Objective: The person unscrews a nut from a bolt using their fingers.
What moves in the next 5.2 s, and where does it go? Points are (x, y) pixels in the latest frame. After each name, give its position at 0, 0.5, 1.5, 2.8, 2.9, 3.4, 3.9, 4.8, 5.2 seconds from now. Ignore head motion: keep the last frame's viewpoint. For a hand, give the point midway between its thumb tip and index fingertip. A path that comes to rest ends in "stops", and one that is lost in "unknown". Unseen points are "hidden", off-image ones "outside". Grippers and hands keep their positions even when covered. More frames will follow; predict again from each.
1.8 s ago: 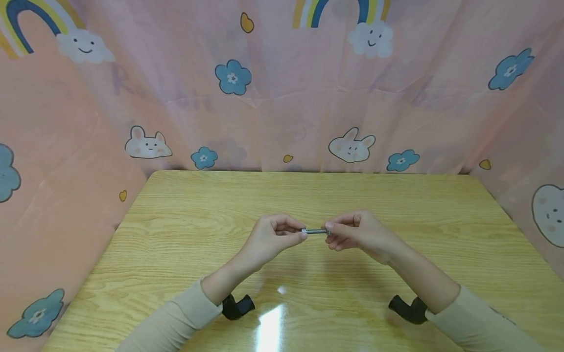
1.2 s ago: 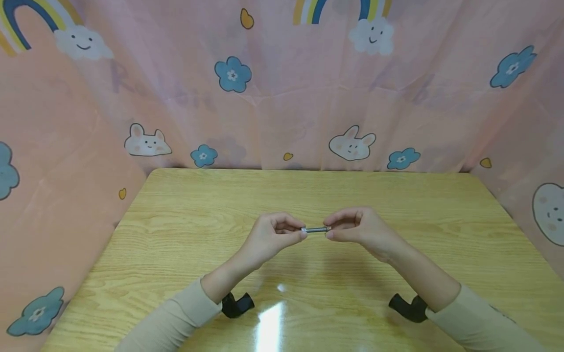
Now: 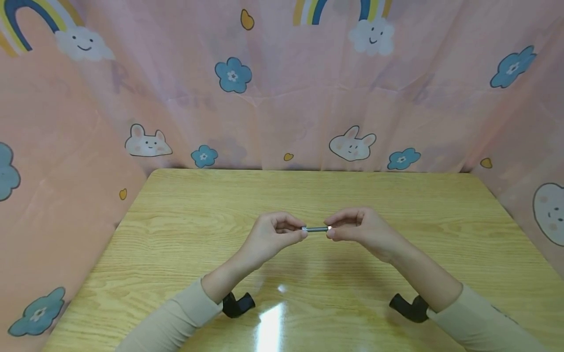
silver bolt: (316, 229) (316, 229) (315, 228) (315, 228) (315, 228) (315, 228) (312, 227) (308, 224) (305, 224)
silver hex nut: (330, 229) (330, 229) (329, 228) (331, 227) (331, 227) (331, 227) (332, 226) (337, 224) (340, 223)
left hand: (314, 230) (315, 231) (313, 230) (314, 229) (314, 230) (314, 230) (312, 229) (307, 225) (304, 225)
right hand: (333, 228) (335, 230) (333, 227) (334, 226) (334, 226) (334, 227) (336, 225) (340, 225) (343, 223)

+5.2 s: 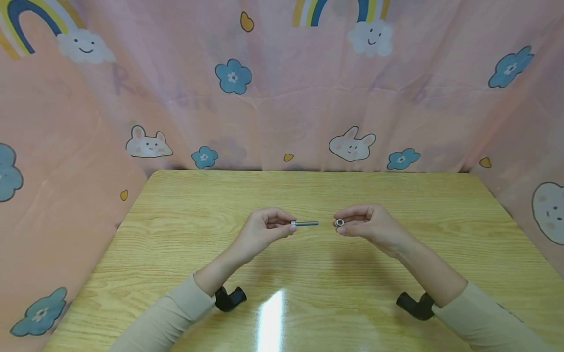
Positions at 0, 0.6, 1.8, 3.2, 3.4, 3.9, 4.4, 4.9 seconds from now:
silver bolt: (305, 224) (301, 224) (295, 222) (300, 228) (300, 229) (300, 237) stops
silver hex nut: (339, 223) (341, 223) (339, 225) (329, 230) (329, 231) (329, 237) stops
left hand: (304, 225) (300, 224) (296, 222) (302, 226) (302, 229) (303, 234) (304, 237) (305, 239)
right hand: (343, 223) (345, 224) (343, 225) (334, 230) (334, 232) (334, 237) (333, 240) (332, 241)

